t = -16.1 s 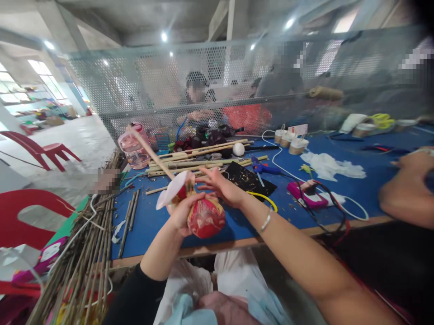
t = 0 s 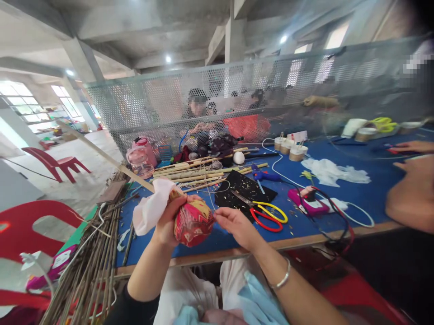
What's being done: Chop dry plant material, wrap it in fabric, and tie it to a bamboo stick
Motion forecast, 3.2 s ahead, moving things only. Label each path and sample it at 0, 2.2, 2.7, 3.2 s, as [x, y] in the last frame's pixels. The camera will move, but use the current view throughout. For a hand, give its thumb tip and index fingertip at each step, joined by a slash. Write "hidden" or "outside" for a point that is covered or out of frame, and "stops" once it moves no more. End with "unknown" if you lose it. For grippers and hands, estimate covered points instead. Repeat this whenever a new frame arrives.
red fabric bundle on a bamboo stick: [175, 209] [188, 209] [189, 209] hidden
thin white string: [211, 196] [220, 187] stops
right hand: [215, 214]/[209, 217] [193, 202]/[189, 206] [198, 238]/[194, 205] [208, 177]/[208, 180]

